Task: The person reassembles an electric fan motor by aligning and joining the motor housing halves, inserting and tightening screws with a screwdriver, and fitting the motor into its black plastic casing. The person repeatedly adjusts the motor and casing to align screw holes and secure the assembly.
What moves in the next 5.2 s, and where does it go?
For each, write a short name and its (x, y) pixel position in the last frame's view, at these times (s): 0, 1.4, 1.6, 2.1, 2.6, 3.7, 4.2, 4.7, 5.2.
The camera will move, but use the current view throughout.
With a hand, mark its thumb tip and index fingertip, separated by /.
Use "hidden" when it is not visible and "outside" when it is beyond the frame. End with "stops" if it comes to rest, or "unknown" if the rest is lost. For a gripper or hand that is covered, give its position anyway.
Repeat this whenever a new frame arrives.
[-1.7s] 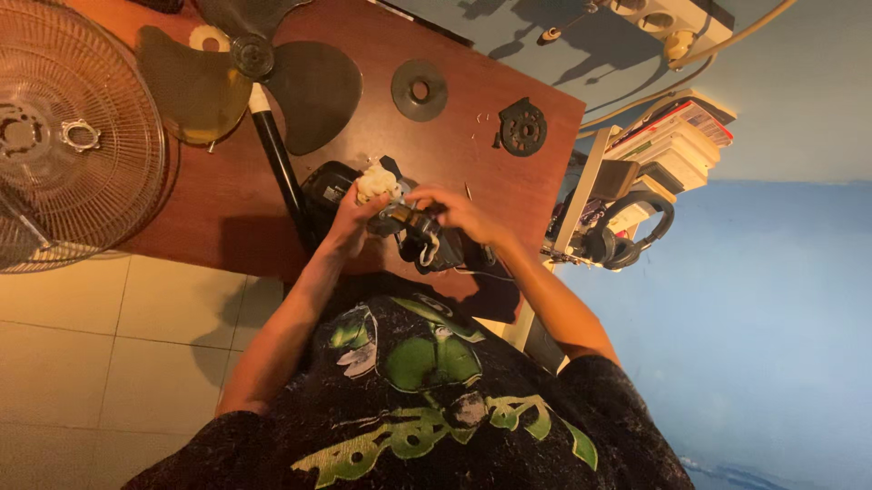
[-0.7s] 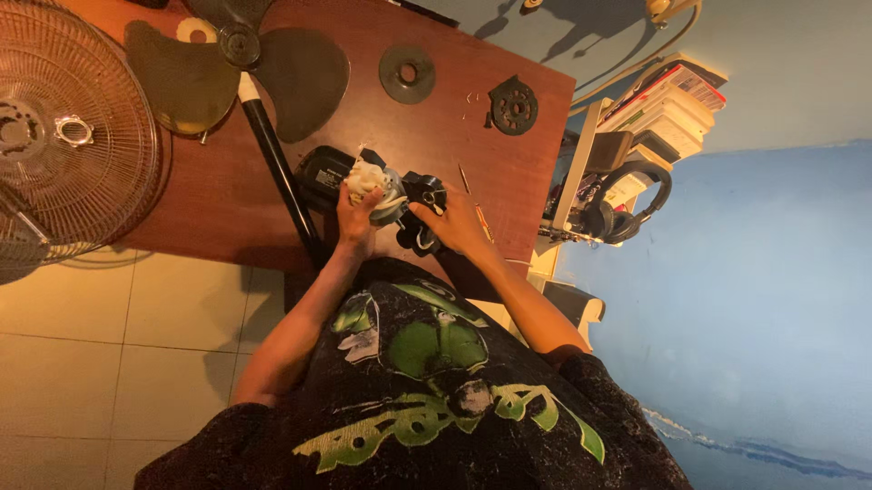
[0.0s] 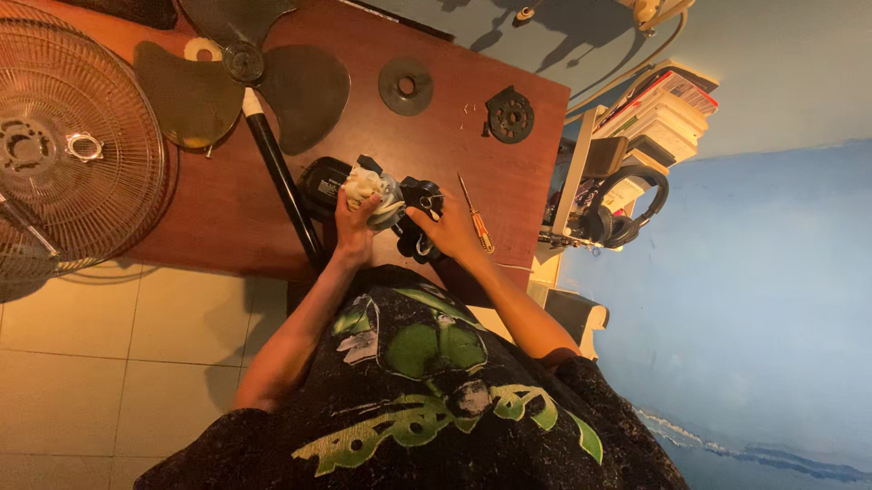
silver fan motor with white gearbox: (371, 195) (393, 183) (389, 187) (382, 193) (382, 196) (385, 196) stops
black plastic motor mount with wires: (420, 215) (441, 200) (436, 204) (430, 210) stops
left hand: (377, 197)/(367, 180) (406, 203)/(378, 178) (401, 207)/(371, 183) (393, 213)/(366, 186) (391, 216)/(369, 187) (393, 218)/(371, 184) (393, 218)/(369, 184) (391, 217)/(368, 185) (372, 205)/(374, 184)
right hand: (409, 210)/(411, 196) (443, 175)/(439, 185) (435, 179)/(434, 183) (426, 194)/(425, 205) (426, 204)/(426, 210) (432, 202)/(430, 205) stops

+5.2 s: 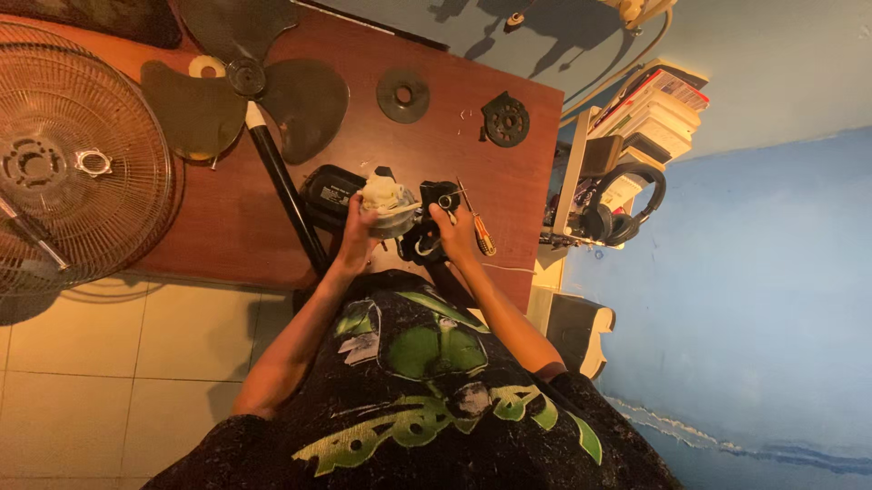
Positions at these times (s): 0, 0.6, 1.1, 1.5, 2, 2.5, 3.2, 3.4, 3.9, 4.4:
silver fan motor with white gearbox: (388, 204) (396, 235) (399, 252) (401, 259) (399, 263) (401, 268) (404, 257) (407, 257) stops
black plastic motor mount with wires: (433, 218) (439, 214) (430, 223) (433, 226) (446, 223) (450, 228) (448, 219) (448, 219) (455, 220) (456, 219)
left hand: (371, 210)/(373, 189) (363, 202)/(393, 212) (393, 228)/(393, 219) (399, 246)/(400, 227) (401, 249)/(404, 240) (405, 257)/(407, 242) (410, 234)/(414, 252) (420, 238)/(413, 247) (429, 256)/(393, 231) (430, 256)/(395, 234)
right hand: (434, 206)/(432, 210) (438, 210)/(430, 200) (419, 225)/(413, 215) (429, 229)/(416, 200) (415, 246)/(420, 231) (418, 246)/(422, 244) (418, 226)/(428, 209) (421, 224)/(428, 210) (448, 229)/(425, 216) (456, 229)/(428, 214)

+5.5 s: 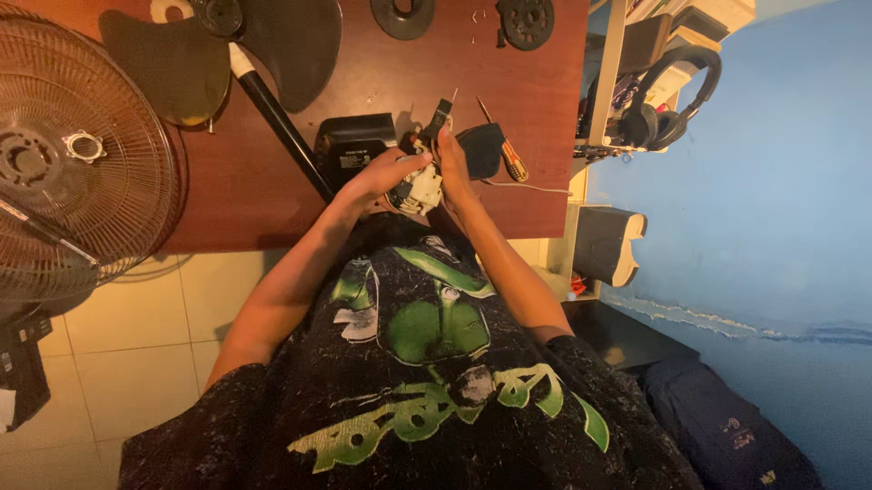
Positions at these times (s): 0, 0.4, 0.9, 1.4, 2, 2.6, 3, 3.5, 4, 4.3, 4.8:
silver fan motor with white gearbox: (416, 188) (414, 184) (403, 199) (401, 214) stops
black plastic motor mount with wires: (455, 142) (457, 142) (454, 154) (450, 161) stops
orange-handled screwdriver: (507, 147) (507, 147) (507, 147) (507, 147) (507, 147) (507, 146) (531, 135) (493, 182) (479, 179) stops
left hand: (427, 156)/(430, 174) (428, 161)/(419, 161) (409, 189)/(411, 170) (399, 201)/(403, 172) (403, 188)/(409, 173) (394, 195)/(402, 175) (400, 204)/(409, 183) stops
right hand: (445, 130)/(426, 126) (436, 142)/(433, 133) (425, 181)/(430, 142) (409, 189)/(417, 158) (404, 187)/(418, 171) (510, 167)/(529, 153) (538, 144)/(553, 140) (522, 182)/(542, 157) (503, 185)/(526, 158) stops

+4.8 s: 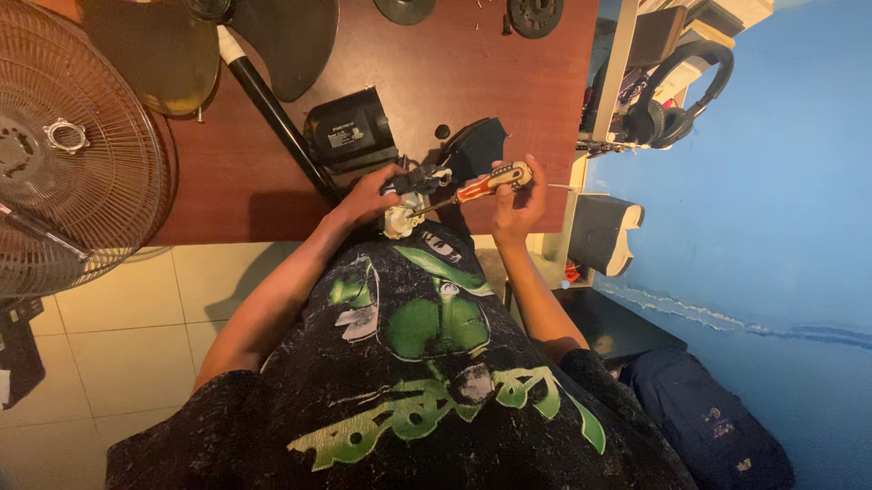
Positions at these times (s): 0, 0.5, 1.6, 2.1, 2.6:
orange-handled screwdriver: (480, 186) (478, 187) (466, 180) (458, 173) (457, 174)
right hand: (504, 186)/(527, 156) (493, 185)/(518, 156) (495, 173)/(498, 147) (481, 158)/(482, 134) (486, 159)/(483, 137)

